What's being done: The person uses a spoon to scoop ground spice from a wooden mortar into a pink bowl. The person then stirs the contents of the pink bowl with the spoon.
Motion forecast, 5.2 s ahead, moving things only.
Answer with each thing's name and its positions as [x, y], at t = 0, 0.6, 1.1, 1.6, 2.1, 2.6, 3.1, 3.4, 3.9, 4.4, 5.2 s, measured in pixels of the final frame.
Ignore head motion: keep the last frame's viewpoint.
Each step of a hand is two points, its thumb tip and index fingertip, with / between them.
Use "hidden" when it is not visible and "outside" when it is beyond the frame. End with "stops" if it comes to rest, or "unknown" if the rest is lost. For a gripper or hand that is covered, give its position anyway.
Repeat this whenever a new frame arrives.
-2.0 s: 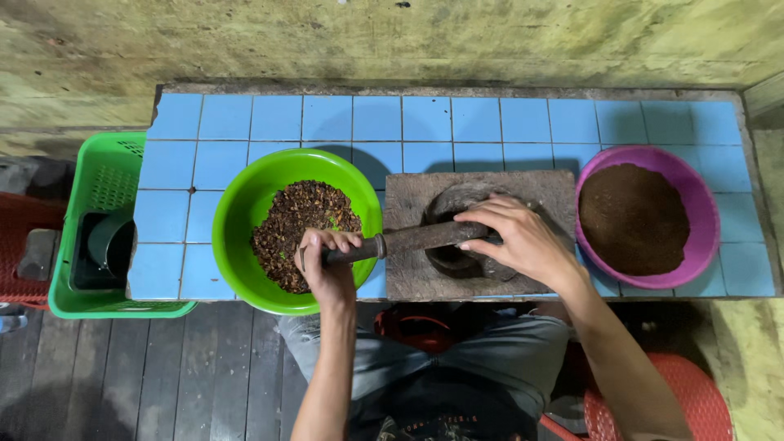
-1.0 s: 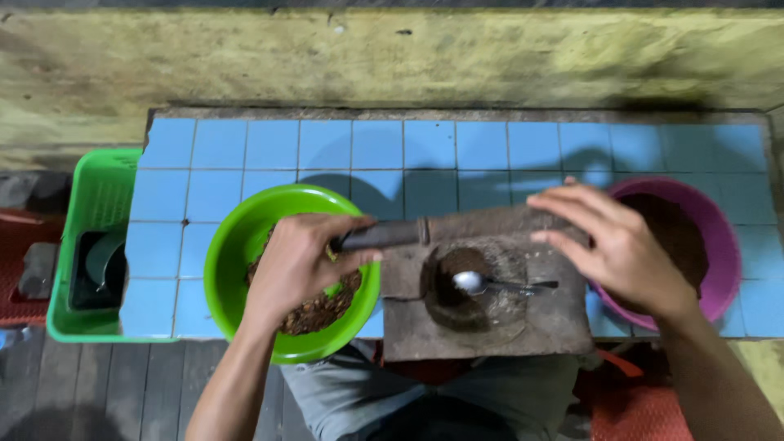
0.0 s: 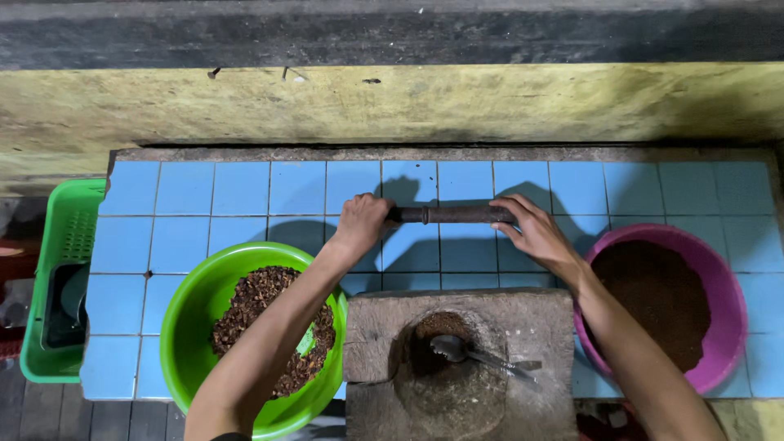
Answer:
dark metal pestle: [441, 214] [442, 211] [439, 249] stops
wooden block mortar: [457, 365] [457, 365] [457, 365] [466, 377] [509, 372] [539, 409] [524, 361] [524, 362] [524, 362] [522, 356] [524, 354]
metal spoon: [483, 356] [483, 356] [483, 356] [483, 356] [483, 356] [483, 356] [527, 319] [541, 321] [536, 326] [533, 336] [547, 323]
left hand: [389, 223]/[386, 215] [394, 226]/[391, 205] [353, 312]/[391, 285] [364, 314]/[387, 309] [410, 411]/[417, 374] [427, 393]/[421, 363] [500, 268]/[476, 214] [499, 269]/[480, 218] [499, 269]/[482, 217] [497, 268]/[498, 225] [493, 262]/[496, 222]
right hand: [496, 229]/[492, 208] [496, 226]/[489, 205] [622, 380]/[612, 336] [586, 415]/[584, 389] [595, 280]/[578, 265] [570, 273]/[580, 250] [547, 338]/[549, 327] [575, 364]/[577, 359] [566, 367]/[565, 367] [561, 376]/[560, 372] [573, 368]/[573, 370]

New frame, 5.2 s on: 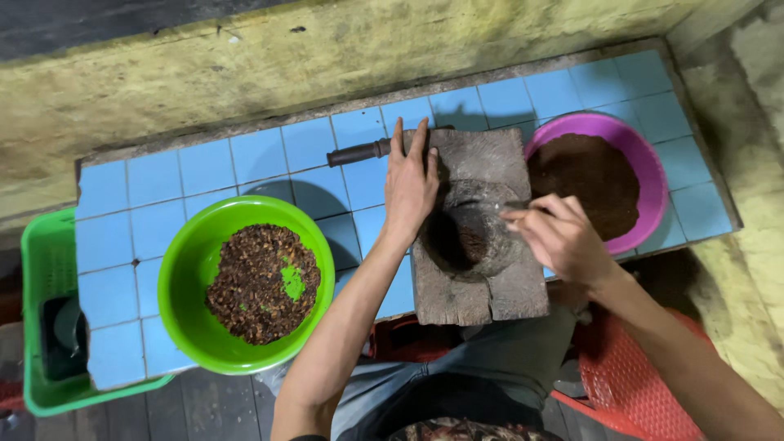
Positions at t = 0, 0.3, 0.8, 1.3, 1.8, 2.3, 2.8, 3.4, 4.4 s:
metal spoon: [495, 207] [483, 230] [485, 225] [517, 208] [524, 226] [517, 241] [494, 199] [484, 219] [574, 178]
left hand: [431, 153]/[426, 119] [431, 153]/[426, 122] [433, 155]/[428, 123] [435, 153]/[429, 122] [433, 152]/[428, 121] [433, 152]/[429, 121] [433, 151]/[430, 122] [434, 151]/[428, 121] [416, 192]/[408, 173]
right hand: [518, 227]/[518, 228] [517, 241]/[525, 239] [526, 235]/[536, 238] [514, 234]/[520, 237] [515, 246]/[515, 247] [523, 266]/[531, 268] [523, 234]/[526, 235] [516, 250]/[522, 248] [552, 222]/[562, 223]

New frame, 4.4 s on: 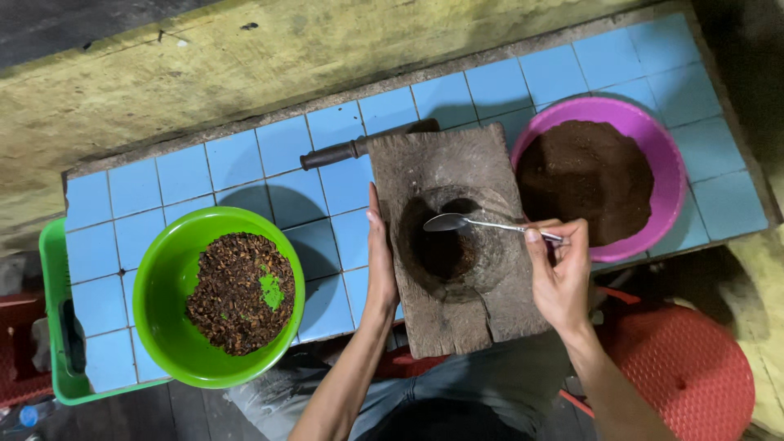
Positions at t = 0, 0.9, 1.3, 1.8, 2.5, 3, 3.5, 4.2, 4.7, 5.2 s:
wooden block mortar: [456, 239] [533, 220] [540, 212] [537, 206] [529, 207] [523, 204] [521, 202] [513, 203] [508, 208] [515, 208]
metal spoon: [492, 225] [541, 212] [537, 212] [538, 202] [531, 222] [528, 255] [528, 240] [523, 231] [521, 200] [517, 172]
left hand: [368, 209]/[370, 183] [500, 178]/[472, 135] [543, 141]/[486, 75] [514, 142]/[489, 73] [504, 144]/[481, 75] [500, 142]/[477, 79] [496, 143]/[472, 79] [486, 146]/[463, 82] [472, 149]/[448, 81] [484, 146]/[461, 78]
right hand: [532, 234]/[544, 234] [577, 216]/[586, 216] [569, 216]/[578, 218] [549, 214]/[558, 215] [557, 232]/[558, 231] [533, 268]/[554, 273] [532, 252]/[551, 253] [531, 243]/[550, 250] [534, 202]/[545, 205] [530, 165]/[538, 162]

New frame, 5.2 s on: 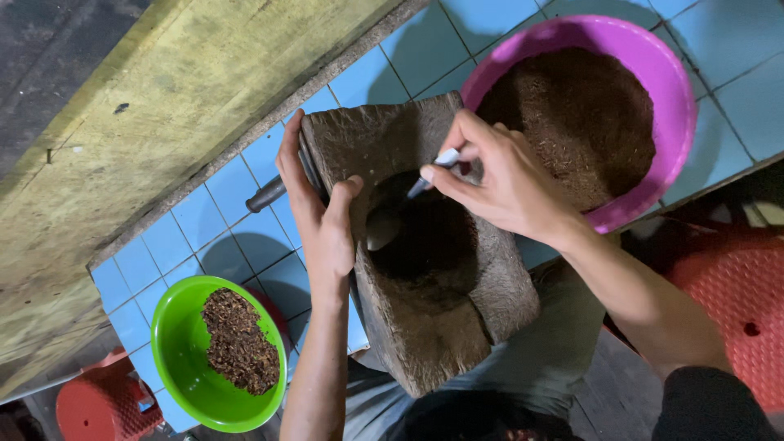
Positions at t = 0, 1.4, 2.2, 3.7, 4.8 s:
wooden block mortar: [416, 240] [424, 235] [424, 237] [426, 239] [436, 239]
metal spoon: [415, 190] [495, 255] [472, 226] [454, 179] [465, 183]
left hand: [355, 182]/[296, 114] [373, 177]/[317, 104] [369, 178]/[316, 109] [370, 178]/[310, 107] [383, 174]/[323, 97]
right hand: [429, 176]/[438, 169] [507, 263]/[546, 276] [481, 233]/[508, 234] [483, 188]/[502, 183] [482, 194]/[500, 184]

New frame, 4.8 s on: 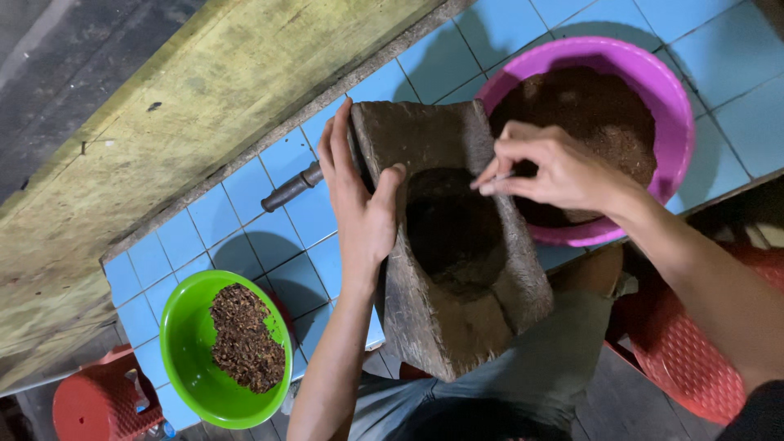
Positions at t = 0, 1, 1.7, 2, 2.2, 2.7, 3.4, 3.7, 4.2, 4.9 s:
metal spoon: [474, 187] [505, 224] [571, 175] [626, 127] [636, 122] [525, 218] [493, 248] [494, 243] [589, 195] [586, 197]
left hand: [400, 172]/[348, 99] [400, 171]/[355, 101] [393, 172]/[345, 105] [391, 176]/[344, 106] [391, 175]/[345, 105] [384, 177]/[339, 110] [393, 174]/[347, 104] [399, 172]/[353, 102] [393, 172]/[348, 104] [383, 176]/[338, 108]
right hand: [490, 198]/[508, 190] [524, 213]/[550, 207] [615, 155]/[634, 154] [662, 143]/[703, 151] [678, 156]/[713, 177] [557, 241]/[582, 251] [506, 248]/[541, 253] [512, 230]/[546, 234] [634, 189]/[664, 192] [639, 226]/[662, 250]

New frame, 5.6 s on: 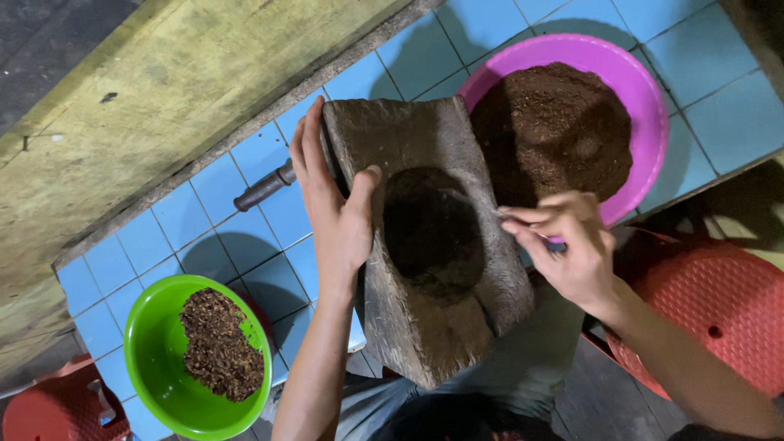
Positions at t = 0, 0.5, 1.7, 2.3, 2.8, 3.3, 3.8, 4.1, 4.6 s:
metal spoon: [488, 209] [470, 218] [461, 203] [444, 201] [453, 194] [452, 193] [443, 208] [460, 209] [487, 195]
right hand: [511, 225]/[540, 236] [484, 233]/[504, 223] [502, 193]/[475, 191] [475, 197]/[455, 188] [493, 184]/[471, 176] [499, 178]/[463, 178] [485, 197]/[458, 194] [512, 198]/[487, 191] [533, 202]/[502, 189]

